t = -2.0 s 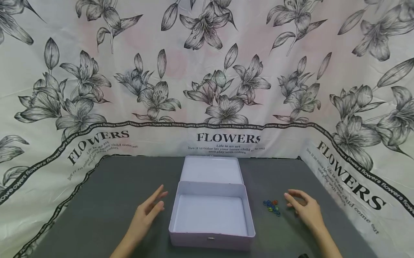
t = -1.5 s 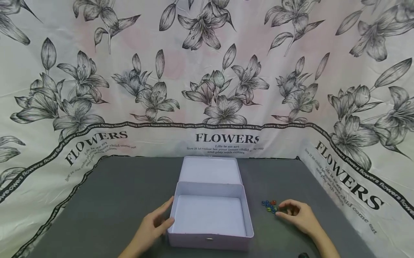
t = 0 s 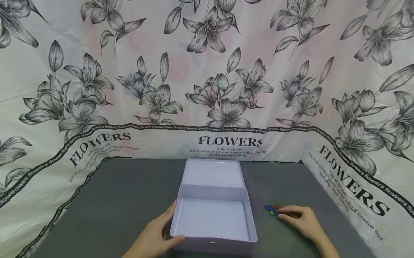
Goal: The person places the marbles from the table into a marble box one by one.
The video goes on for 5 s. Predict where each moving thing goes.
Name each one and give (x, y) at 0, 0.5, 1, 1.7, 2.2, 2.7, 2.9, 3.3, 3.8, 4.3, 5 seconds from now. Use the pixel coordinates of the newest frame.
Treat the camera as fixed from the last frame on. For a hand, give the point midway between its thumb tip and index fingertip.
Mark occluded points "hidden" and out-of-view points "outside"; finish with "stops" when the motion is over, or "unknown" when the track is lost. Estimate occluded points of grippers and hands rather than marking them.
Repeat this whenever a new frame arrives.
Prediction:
light blue marble: (279, 214) (280, 194) (269, 172) (234, 164) (207, 175) (194, 191) (191, 195) (190, 205) (189, 214) (214, 237) (214, 237)
right hand: (280, 212) (283, 193) (271, 172) (237, 163) (211, 174) (198, 190) (196, 195) (194, 203) (194, 211) (198, 197) (259, 176)

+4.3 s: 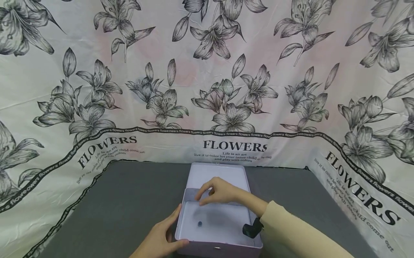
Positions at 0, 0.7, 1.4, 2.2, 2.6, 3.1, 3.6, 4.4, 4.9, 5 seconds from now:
red marble: (282, 213) (282, 213) (282, 213) (282, 213) (282, 213) (282, 211) (280, 196) (251, 165) (225, 159) (219, 162)
right hand: (202, 201) (264, 180) (293, 207) (289, 214) (286, 213) (284, 210) (282, 195) (254, 164) (227, 160) (222, 162)

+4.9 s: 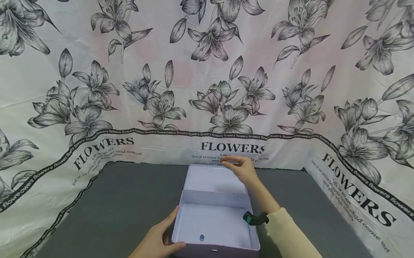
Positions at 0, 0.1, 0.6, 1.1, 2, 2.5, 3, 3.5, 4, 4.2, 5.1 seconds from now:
red marble: (222, 161) (216, 163) (200, 179) (193, 194) (210, 238) stops
right hand: (225, 161) (220, 163) (204, 179) (196, 194) (198, 212) (210, 190) (256, 184) (283, 201) (281, 208) (280, 209) (280, 217)

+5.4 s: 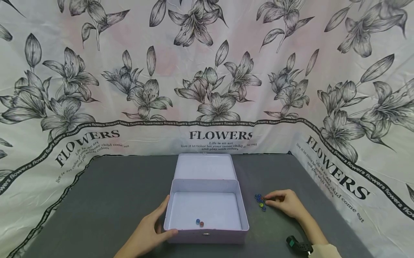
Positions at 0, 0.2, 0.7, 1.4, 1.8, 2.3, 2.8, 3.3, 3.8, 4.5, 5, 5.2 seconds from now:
green marble: (264, 199) (264, 197) (262, 181) (229, 158) (212, 152) (190, 168) (184, 184) (181, 201) (192, 226) stops
right hand: (267, 200) (268, 196) (266, 181) (233, 158) (216, 152) (196, 168) (189, 184) (187, 200) (187, 199) (214, 165) (251, 168) (259, 176)

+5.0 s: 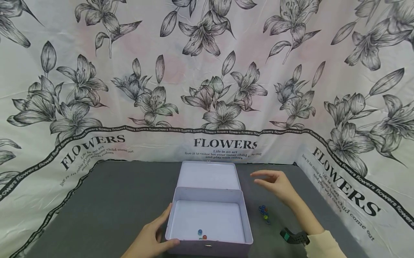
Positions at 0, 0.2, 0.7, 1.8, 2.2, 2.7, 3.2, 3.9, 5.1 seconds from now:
dark blue marble: (264, 207) (264, 207) (264, 207) (265, 204) (265, 203) (263, 188) (257, 167) (227, 161) (185, 188)
right hand: (255, 177) (264, 186) (268, 202) (266, 204) (267, 202) (265, 187) (260, 167) (230, 160) (190, 187)

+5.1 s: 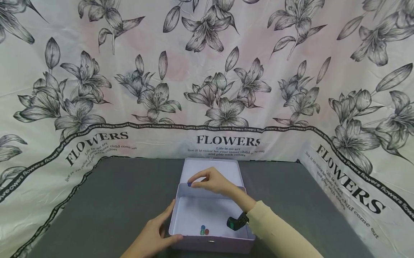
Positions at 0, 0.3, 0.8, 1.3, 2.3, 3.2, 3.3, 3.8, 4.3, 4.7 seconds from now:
dark blue marble: (190, 184) (187, 193) (185, 209) (208, 234) stops
right hand: (193, 184) (191, 193) (190, 207) (189, 199) (260, 181) (269, 202) stops

